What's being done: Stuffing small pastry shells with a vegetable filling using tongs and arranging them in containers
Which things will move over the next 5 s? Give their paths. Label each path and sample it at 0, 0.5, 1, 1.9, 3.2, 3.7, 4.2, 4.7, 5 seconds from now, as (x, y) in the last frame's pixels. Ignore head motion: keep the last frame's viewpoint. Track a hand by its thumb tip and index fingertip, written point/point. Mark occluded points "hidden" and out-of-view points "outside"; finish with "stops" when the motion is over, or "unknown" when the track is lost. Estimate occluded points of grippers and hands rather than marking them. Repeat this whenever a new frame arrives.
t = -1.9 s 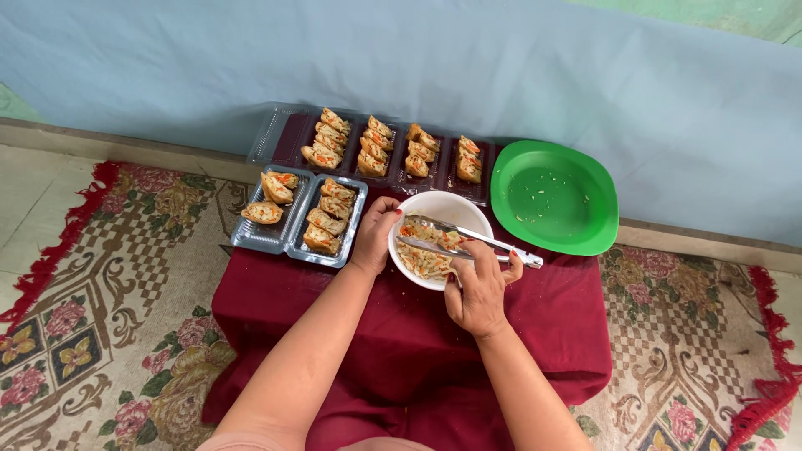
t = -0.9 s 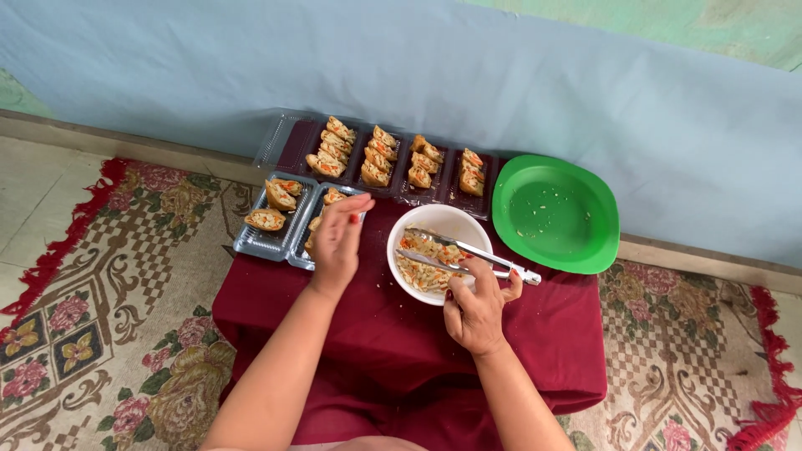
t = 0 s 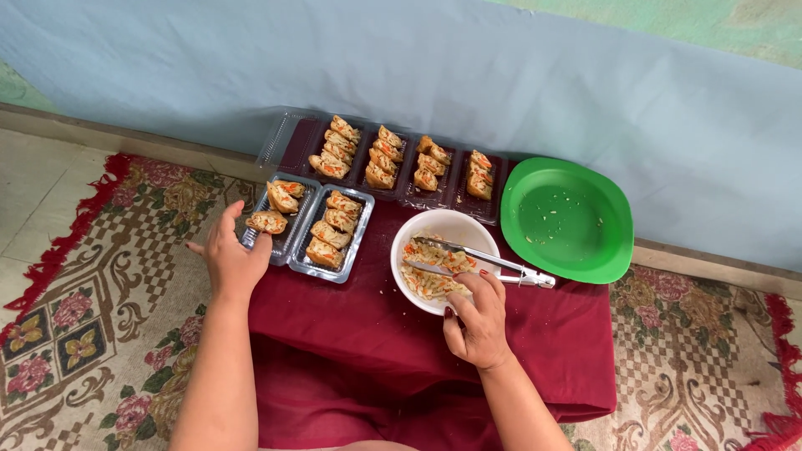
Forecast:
metal tongs: (480, 263) (480, 263) (480, 263) (480, 263) (474, 267) (485, 248) (506, 250) (507, 238) (506, 240)
left hand: (264, 240)/(242, 207) (271, 234)/(261, 208) (277, 238)/(267, 206) (275, 210)/(278, 202) (416, 186)/(446, 200) stops
right hand: (448, 309)/(449, 300) (447, 308)/(449, 299) (447, 307)/(449, 297) (448, 306)/(450, 298) (473, 291)/(472, 251) (504, 267)/(478, 239) (514, 269)/(501, 234) (521, 267)/(506, 216) (526, 276)/(512, 225)

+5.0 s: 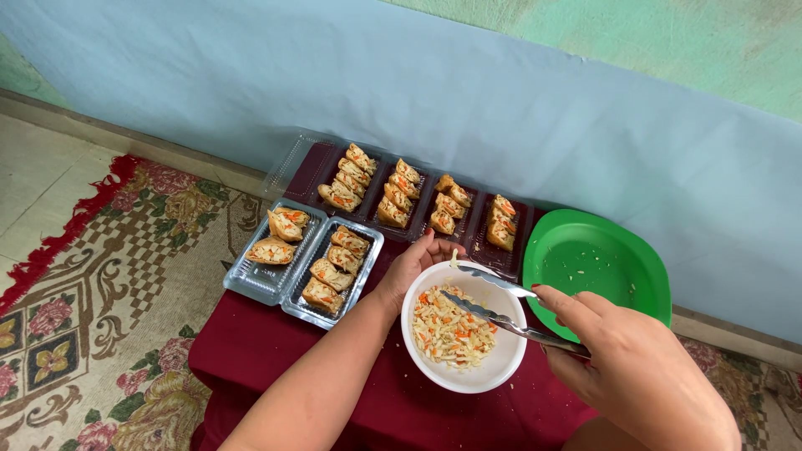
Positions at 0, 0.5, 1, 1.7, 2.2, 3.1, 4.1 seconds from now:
metal tongs: (533, 314) (529, 315) (532, 319) (534, 328) (537, 331) (516, 323) (503, 346)
left hand: (432, 231)/(462, 252) (433, 232)/(462, 253) (433, 233)/(463, 253) (433, 232)/(463, 252) (434, 233)/(463, 254) (451, 276)/(465, 257) (407, 282)/(392, 241)
right hand: (554, 361)/(541, 297) (553, 355)/(537, 295) (555, 360)/(541, 301) (551, 357)/(527, 317) (550, 359)/(531, 319) (540, 350)/(506, 301) (503, 373)/(509, 329)

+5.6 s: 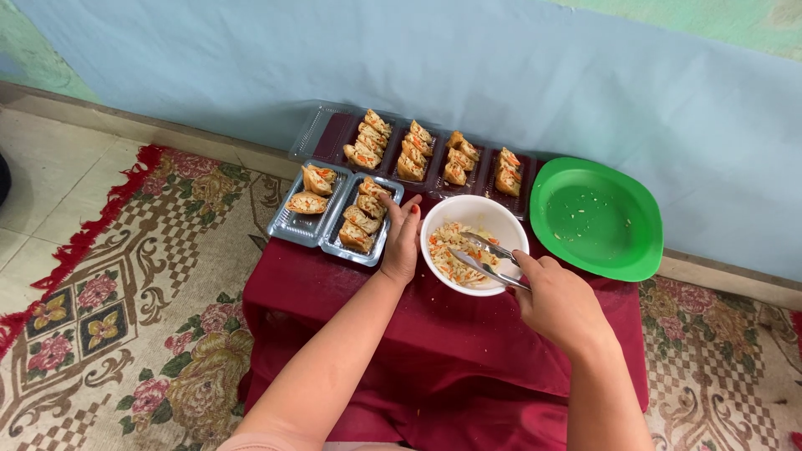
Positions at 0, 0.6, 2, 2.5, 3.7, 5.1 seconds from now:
metal tongs: (511, 269) (541, 273) (513, 258) (504, 253) (523, 264) (517, 263)
left hand: (411, 208)/(380, 198) (422, 209)/(414, 188) (441, 221)/(450, 212) stops
right hand: (519, 292)/(517, 258) (553, 299)/(535, 267) (523, 274)/(510, 255) (507, 270)/(501, 251) (531, 276)/(527, 267) (529, 272)/(519, 255)

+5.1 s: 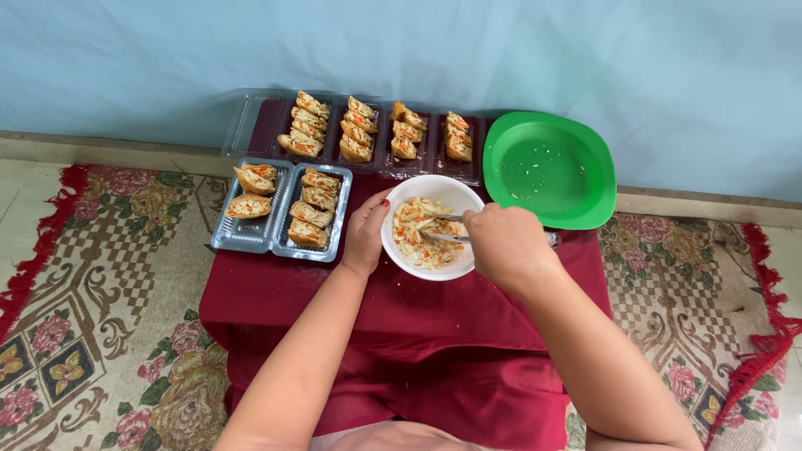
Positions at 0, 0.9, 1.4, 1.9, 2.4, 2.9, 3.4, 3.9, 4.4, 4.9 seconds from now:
metal tongs: (476, 232) (460, 232) (510, 237) (500, 232) (478, 223) (464, 231) (468, 240) (465, 251) (490, 233) (479, 230)
left hand: (390, 204)/(400, 191) (388, 203)/(399, 190) (392, 204)/(403, 192) (388, 212)/(386, 212) stops
right hand: (489, 239)/(477, 224) (464, 251)/(457, 228) (527, 255)/(507, 238) (503, 245)/(508, 239) (480, 237)/(479, 211) (464, 244)/(455, 222) (469, 251)/(457, 235) (466, 265)/(455, 244) (491, 253)/(487, 217) (483, 250)/(488, 214)

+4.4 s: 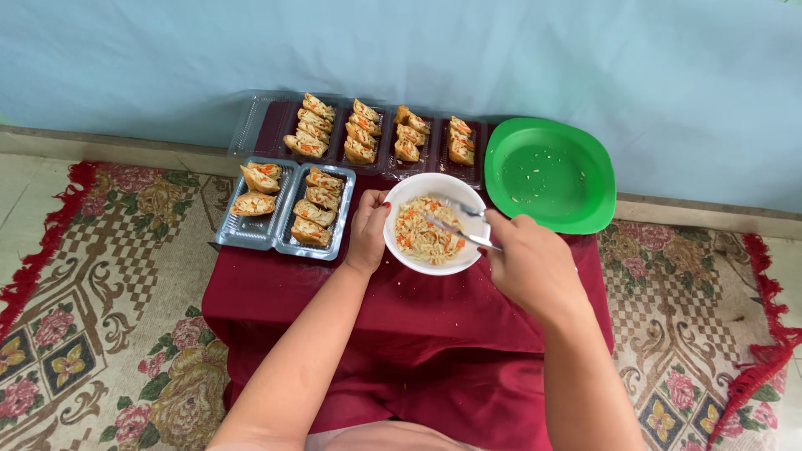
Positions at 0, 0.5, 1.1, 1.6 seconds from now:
left hand: (388, 205)/(387, 209) (387, 206)/(388, 206) (378, 198)/(383, 193) (300, 231)/(298, 212)

